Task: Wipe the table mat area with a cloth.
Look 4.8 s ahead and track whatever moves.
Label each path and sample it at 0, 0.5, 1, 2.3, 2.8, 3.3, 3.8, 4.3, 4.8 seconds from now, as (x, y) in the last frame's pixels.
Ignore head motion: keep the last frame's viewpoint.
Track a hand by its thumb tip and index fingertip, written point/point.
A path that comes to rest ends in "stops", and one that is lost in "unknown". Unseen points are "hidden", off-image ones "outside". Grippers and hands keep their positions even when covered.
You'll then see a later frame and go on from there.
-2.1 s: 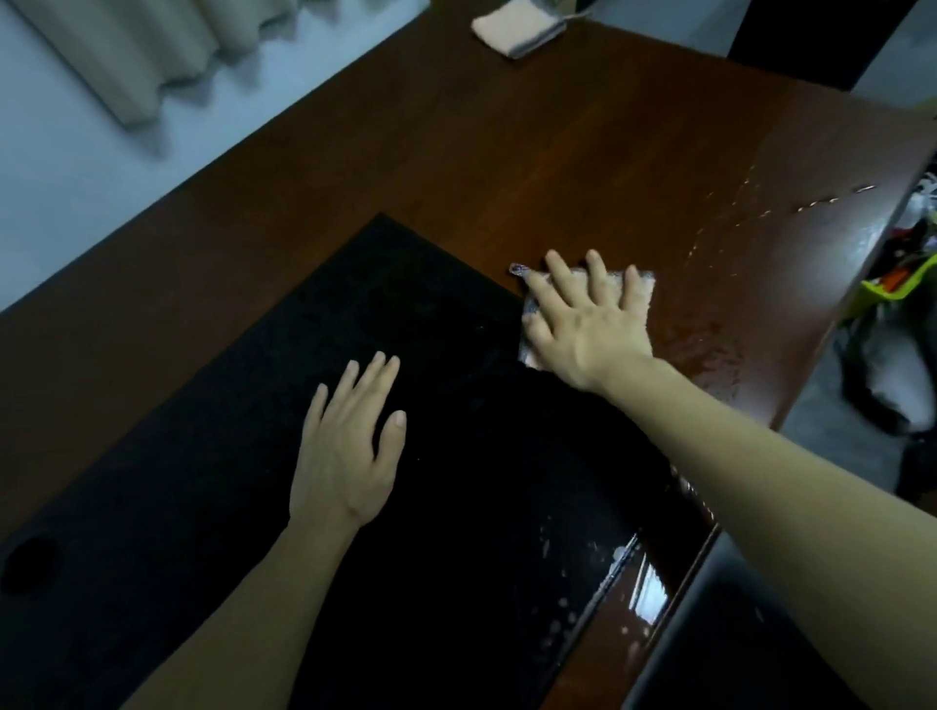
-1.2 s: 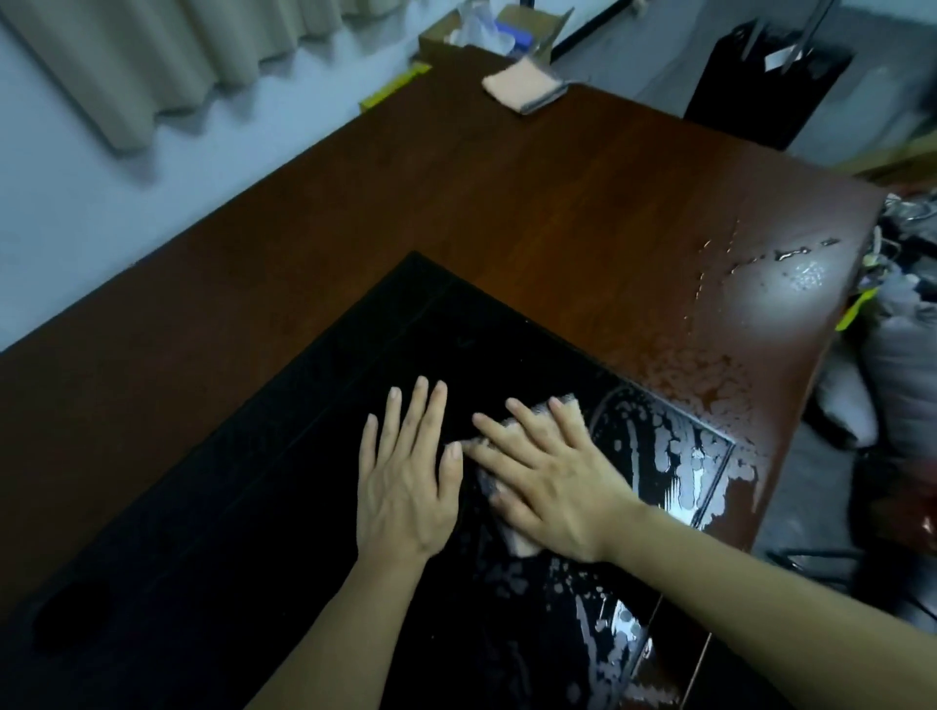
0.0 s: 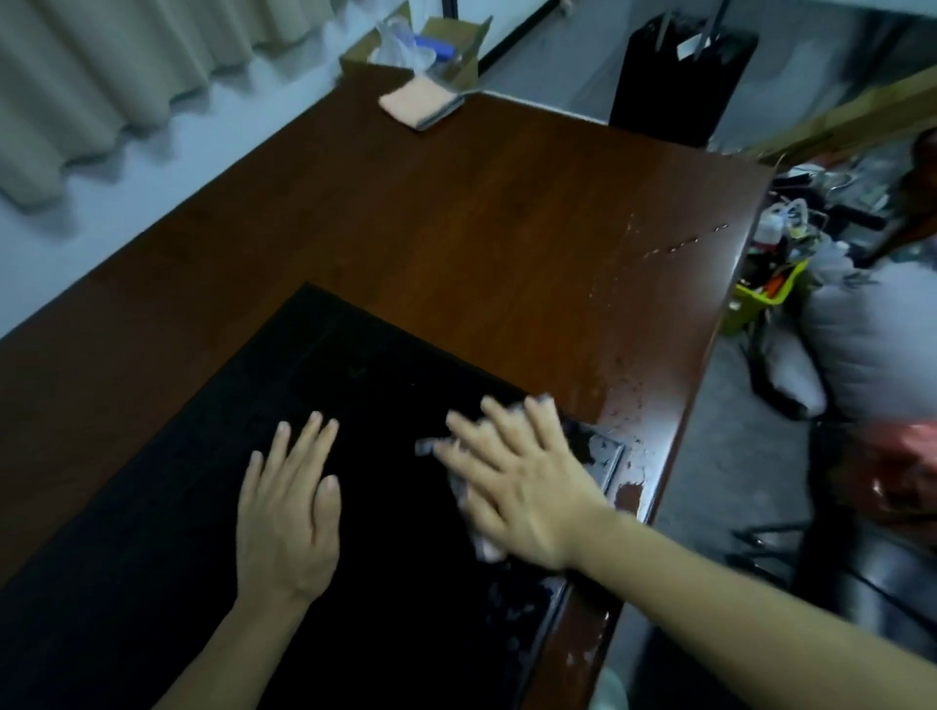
pink cloth with gray trim: (509, 477) (601, 421) (662, 361) (567, 312) (583, 248) (606, 269) (596, 302) (614, 304) (682, 298)
left hand: (328, 463)/(333, 420) (467, 358)/(464, 325) (481, 313)/(476, 284) (466, 282)/(455, 252) (468, 281)/(456, 251) (479, 301)/(462, 263) (472, 282)/(463, 251) (493, 274)/(482, 254) (575, 231)/(568, 212)
right hand: (466, 492)/(446, 442) (555, 426)/(540, 379) (620, 348)/(609, 307) (524, 313)/(509, 277) (543, 240)/(538, 214) (567, 265)/(561, 237) (558, 307)/(544, 278) (575, 305)/(564, 277) (640, 292)/(630, 264)

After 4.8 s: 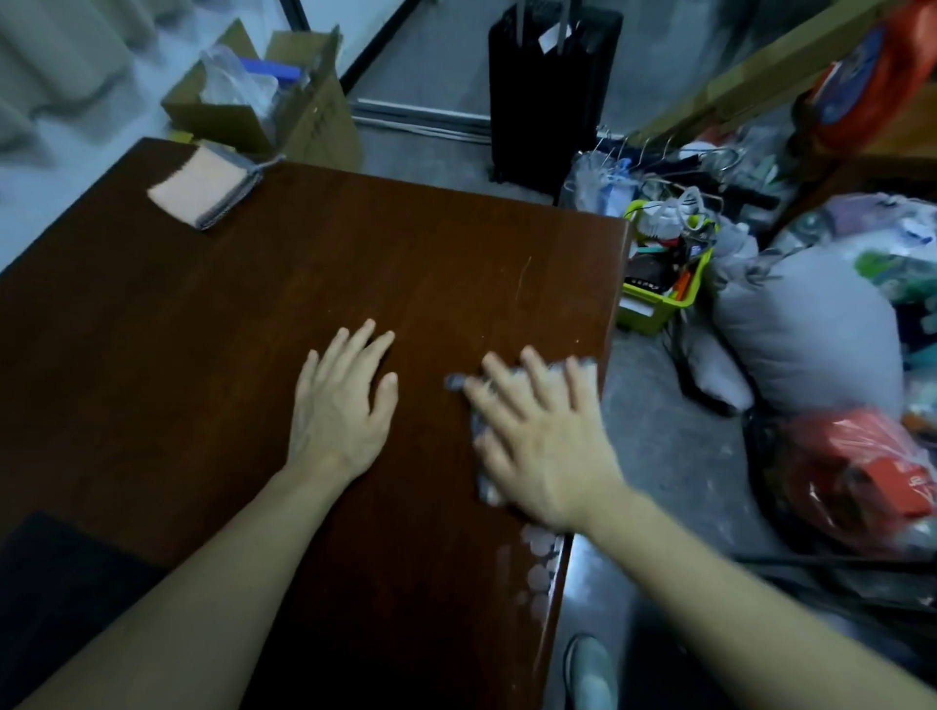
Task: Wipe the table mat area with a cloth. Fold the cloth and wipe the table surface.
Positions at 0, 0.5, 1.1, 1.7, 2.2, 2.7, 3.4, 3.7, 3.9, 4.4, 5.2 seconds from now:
pink cloth with gray trim: (537, 432) (568, 298) (514, 250) (585, 240) (569, 295) (566, 303) (69, 181) hidden hidden hidden hidden
left hand: (388, 370)/(387, 331) (389, 317)/(381, 282) (376, 310)/(351, 273) (372, 308)/(347, 271) (373, 307)/(350, 271) (392, 324)/(381, 282) outside/(28, 82) unknown
right hand: (481, 439)/(473, 388) (525, 289)/(520, 254) (470, 244)/(464, 214) (547, 232)/(541, 209) (529, 288)/(514, 265) (553, 273)/(525, 253) (75, 64)/outside unknown

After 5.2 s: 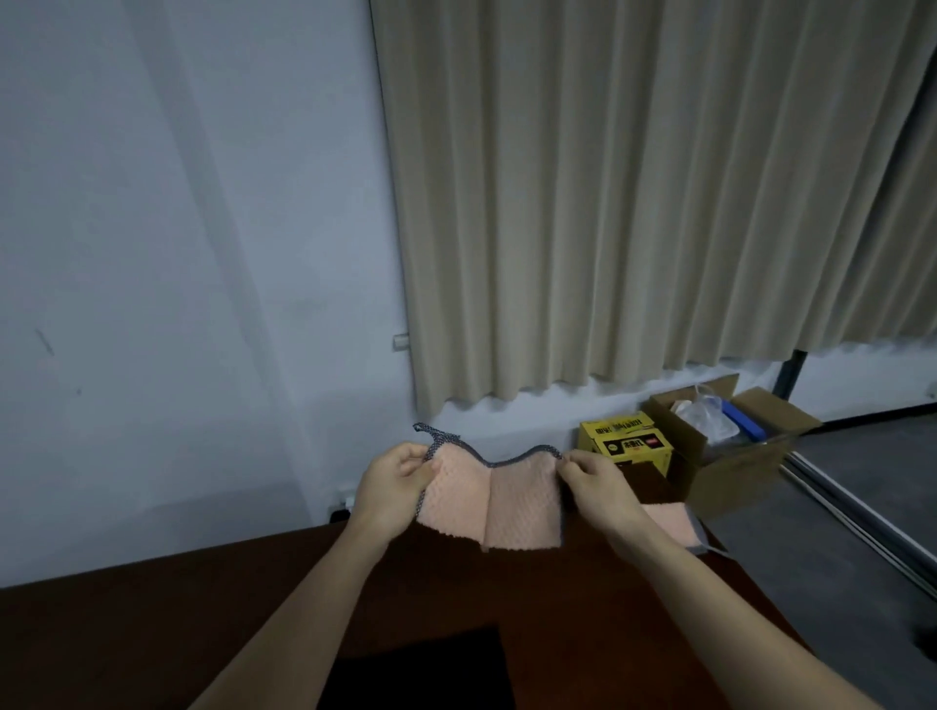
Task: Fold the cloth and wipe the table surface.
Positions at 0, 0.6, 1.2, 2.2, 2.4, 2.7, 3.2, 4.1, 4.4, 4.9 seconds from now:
pink cloth with gray trim: (490, 501) (455, 518) (444, 520) (469, 583) (470, 588) (460, 582) (439, 561) (465, 541) (489, 580) (485, 530)
left hand: (436, 461)/(440, 456) (366, 484)/(363, 480) (333, 510)/(329, 516) (421, 533)/(417, 539) (456, 521)/(451, 527) (449, 516)/(446, 520) (424, 504)/(422, 501) (417, 519)/(412, 517) (442, 528)/(435, 532) (449, 499)/(449, 495)
right hand: (560, 462)/(560, 486) (558, 473)/(554, 479) (555, 477)/(551, 484) (530, 514)/(524, 517) (482, 521)/(482, 514) (476, 519)/(454, 513) (474, 527)/(477, 494) (490, 490)/(495, 488) (497, 506)/(514, 506) (519, 478)/(522, 480)

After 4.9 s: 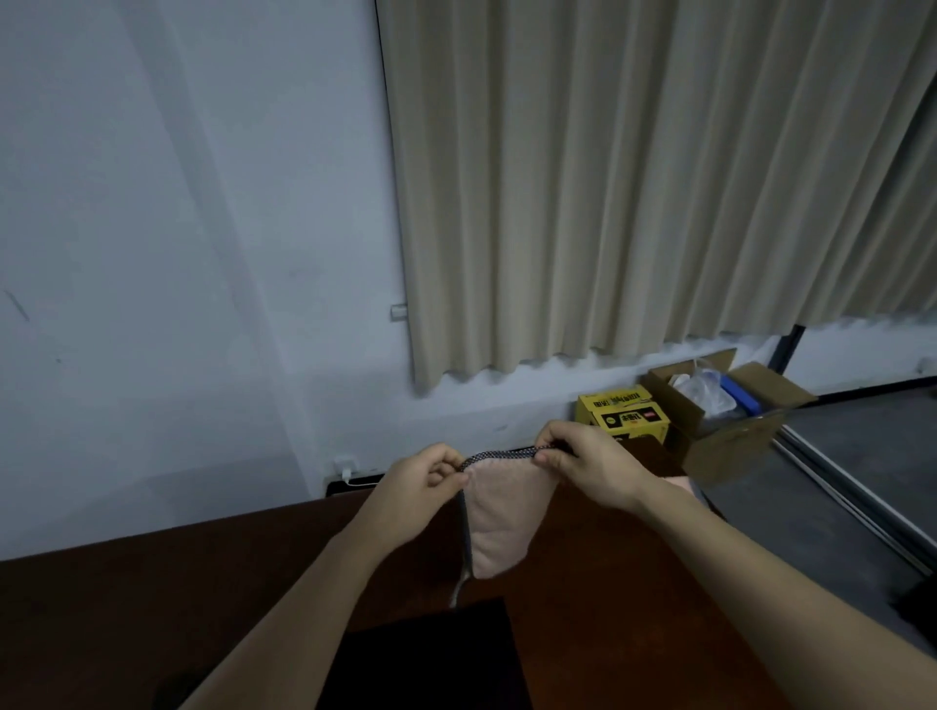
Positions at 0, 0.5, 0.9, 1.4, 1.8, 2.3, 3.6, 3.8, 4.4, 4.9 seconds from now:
pink cloth with gray trim: (504, 509) (501, 485) (513, 627) (521, 690) (500, 550) (503, 627) (520, 605) (562, 588) (601, 514) (583, 475)
left hand: (465, 477)/(465, 473) (456, 455)/(463, 446) (479, 617)/(484, 611) (485, 668)/(486, 659) (464, 531)/(467, 522) (483, 659)/(484, 648) (453, 589)/(456, 565) (475, 567)/(481, 545) (479, 522)/(476, 502) (478, 523)/(476, 504)
right hand: (538, 456)/(541, 458) (539, 443)/(542, 440) (552, 599)/(552, 600) (542, 630)/(540, 633) (533, 511)/(532, 511) (544, 623)/(538, 624) (494, 607)/(490, 571) (537, 585)/(537, 552) (578, 506)/(580, 482) (562, 468)/(565, 449)

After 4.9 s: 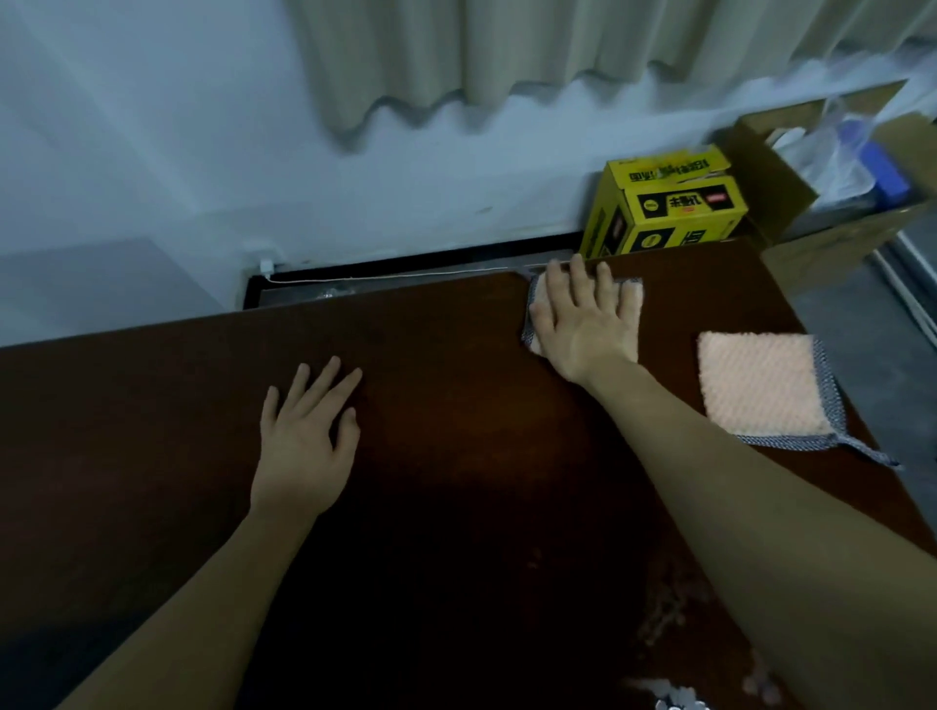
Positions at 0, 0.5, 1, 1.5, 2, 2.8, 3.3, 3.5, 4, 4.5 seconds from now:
pink cloth with gray trim: (583, 318) (620, 295) (513, 390) (444, 418) (481, 329) (353, 352) (421, 357) (343, 333) (344, 376) (240, 499)
left hand: (348, 409)/(353, 369) (347, 411)/(353, 369) (347, 410)/(354, 368) (340, 405)/(328, 356) (292, 409)/(290, 363) (104, 429)/(113, 381) stops
right hand: (542, 302)/(556, 262) (579, 287)/(582, 248) (481, 406)/(464, 353) (396, 425)/(393, 367) (433, 321)/(446, 276) (293, 347)/(329, 300) (379, 350)/(402, 304) (299, 328)/(320, 283) (304, 375)/(314, 322) (195, 526)/(181, 464)

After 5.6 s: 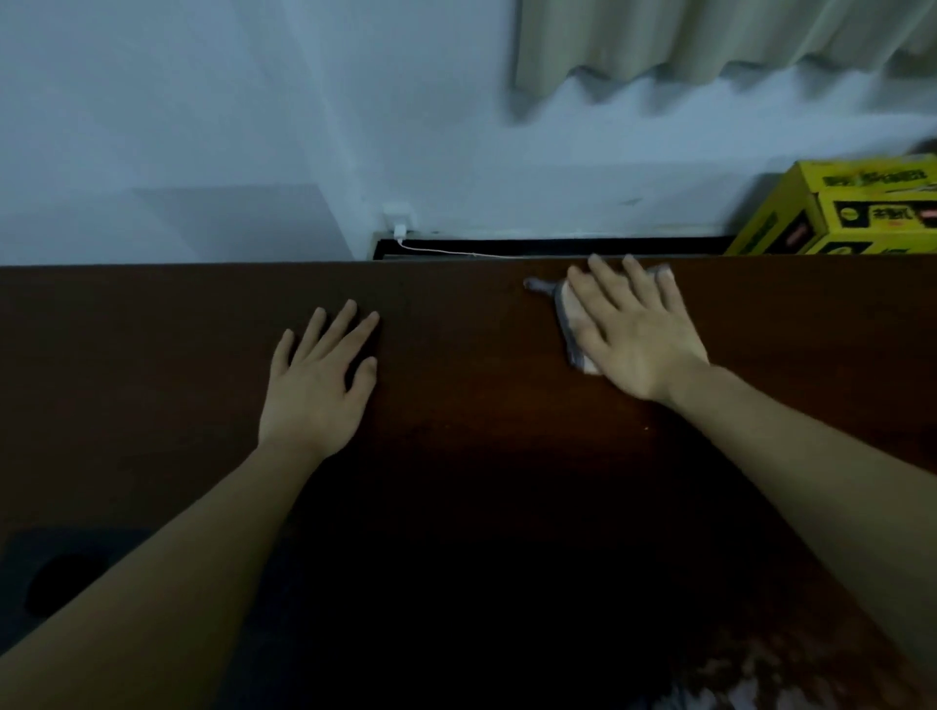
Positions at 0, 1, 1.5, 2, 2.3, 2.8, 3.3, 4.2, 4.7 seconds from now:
pink cloth with gray trim: (621, 321) (420, 354) (484, 292) (441, 352) (404, 299) (462, 338) (371, 448) (390, 356) (205, 404)
left hand: (370, 353)/(371, 310) (286, 354)/(306, 310) (240, 350)/(257, 311) (225, 345)/(231, 299) (217, 344)/(216, 299) (211, 342)/(212, 297) (210, 345)/(219, 301) (199, 363)/(222, 315) (80, 349)/(112, 311)
right hand: (577, 314)/(576, 265) (381, 346)/(396, 293) (440, 276)/(460, 236) (407, 361)/(405, 305) (358, 295)/(368, 249) (422, 344)/(418, 294) (336, 468)/(315, 409) (355, 347)/(370, 295) (169, 413)/(178, 354)

